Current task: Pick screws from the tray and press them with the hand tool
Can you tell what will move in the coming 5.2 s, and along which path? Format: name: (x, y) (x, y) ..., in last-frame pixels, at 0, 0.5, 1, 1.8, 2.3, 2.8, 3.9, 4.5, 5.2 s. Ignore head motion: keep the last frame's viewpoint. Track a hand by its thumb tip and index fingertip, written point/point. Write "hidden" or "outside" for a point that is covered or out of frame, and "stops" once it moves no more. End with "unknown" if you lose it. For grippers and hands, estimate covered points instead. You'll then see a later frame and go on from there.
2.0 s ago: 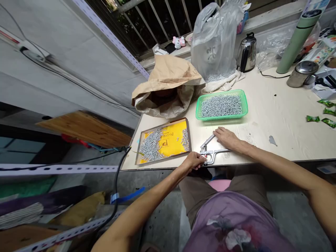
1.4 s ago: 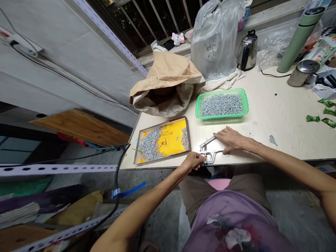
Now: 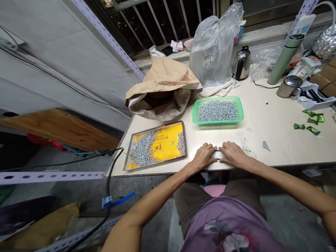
silver metal hand press pliers: (218, 154) (206, 152) (203, 157) (208, 153) (209, 152) (210, 154) (214, 154) (221, 153) (213, 153)
left hand: (217, 159)/(217, 150) (226, 166)/(226, 155) (190, 164)/(193, 159) (178, 153)/(178, 154) (204, 157)/(202, 162) (207, 162)/(201, 167) (211, 156)/(209, 151) (220, 158)/(220, 150) (225, 165)/(226, 154)
right hand: (220, 158)/(220, 152) (216, 136)/(216, 138) (194, 148)/(194, 152) (217, 156)/(217, 159) (220, 153)/(220, 156) (217, 156)/(217, 151) (220, 156)/(219, 149) (224, 157)/(225, 152) (226, 150)/(225, 145)

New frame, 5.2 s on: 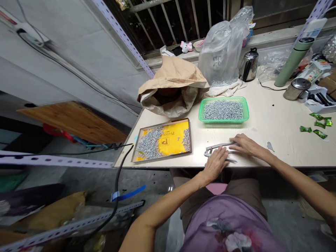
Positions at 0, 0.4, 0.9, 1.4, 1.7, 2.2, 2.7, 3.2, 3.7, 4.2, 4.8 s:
silver metal hand press pliers: (216, 150) (211, 145) (214, 146) (211, 148) (211, 148) (211, 147) (212, 147) (212, 147) (211, 145) (213, 147) (213, 149)
left hand: (228, 163)/(229, 153) (231, 157)/(230, 146) (234, 173)/(233, 168) (160, 145)/(163, 144) (157, 138)/(159, 139) (158, 134)/(161, 134) (156, 144)/(157, 145) (159, 136)/(155, 143) (204, 148)/(202, 152) (209, 154)/(204, 158) (209, 156)/(205, 160)
right hand: (229, 149)/(229, 144) (223, 130)/(223, 131) (208, 149)/(211, 152) (207, 131)/(209, 135) (220, 106)/(224, 106) (222, 142)/(224, 144) (222, 147)/(223, 150) (223, 148)/(223, 150) (223, 148)/(220, 150) (226, 149)/(223, 152) (222, 153)/(216, 137)

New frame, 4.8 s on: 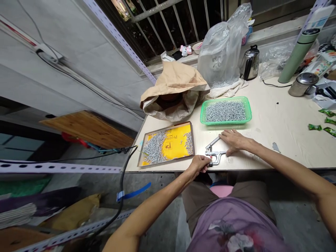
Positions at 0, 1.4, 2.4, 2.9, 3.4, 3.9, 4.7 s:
silver metal hand press pliers: (217, 151) (226, 153) (221, 151) (218, 154) stops
left hand: (213, 159)/(209, 163) (226, 155)/(225, 153) (230, 161)/(236, 153) (174, 151)/(177, 155) (165, 155)/(166, 155) (165, 141)/(165, 144) (173, 148)/(175, 149)
right hand: (227, 155)/(219, 139) (230, 154)/(230, 153) (208, 158)/(210, 160) (219, 108)/(219, 110) (222, 134)/(220, 131) (227, 139)/(226, 138) (228, 145)/(225, 145)

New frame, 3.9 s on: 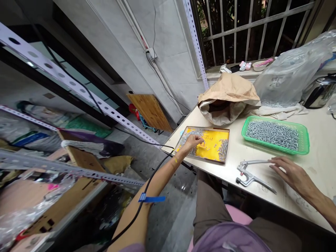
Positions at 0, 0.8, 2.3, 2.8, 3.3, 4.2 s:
silver metal hand press pliers: (252, 174) (252, 174) (249, 177) (259, 175) (260, 177) (249, 173)
left hand: (204, 140)/(202, 143) (206, 148)/(207, 150) (243, 182)/(235, 183) (256, 181)/(258, 167) (261, 180)/(258, 176) (279, 208)/(274, 190)
right hand: (272, 164)/(267, 163) (271, 171)/(264, 169) (259, 186)/(257, 168) (261, 182)/(256, 162) (261, 180)/(263, 179) (243, 173)/(243, 175)

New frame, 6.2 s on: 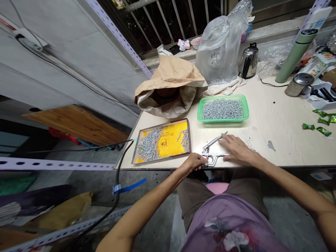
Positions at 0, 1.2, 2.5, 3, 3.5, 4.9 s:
silver metal hand press pliers: (214, 153) (223, 152) (214, 152) (216, 150) (207, 147) (207, 147)
left hand: (210, 161)/(203, 165) (221, 157)/(222, 148) (232, 168)/(231, 156) (226, 154)/(231, 150) (168, 154)/(168, 154) (165, 155)/(168, 153)
right hand: (223, 158)/(219, 143) (226, 156)/(226, 151) (205, 157)/(207, 158) (197, 137)/(199, 140) (211, 126)/(209, 125) (173, 144)/(175, 146)

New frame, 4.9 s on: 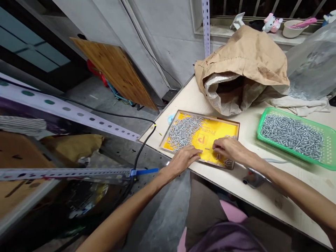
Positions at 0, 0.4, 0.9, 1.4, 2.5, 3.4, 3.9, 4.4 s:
left hand: (200, 156)/(202, 153) (200, 149)/(199, 150) (209, 153)/(206, 154) (208, 158)/(204, 158) (202, 144)/(201, 146) (213, 161)/(212, 164) (218, 161)/(215, 164) (225, 156)/(223, 157)
right hand: (215, 149)/(215, 152) (217, 156)/(217, 157) (218, 155)/(216, 157) (215, 159)/(214, 162) (210, 148)/(208, 151) (223, 164)/(224, 165) (227, 143)/(229, 147) (270, 172)/(266, 176)

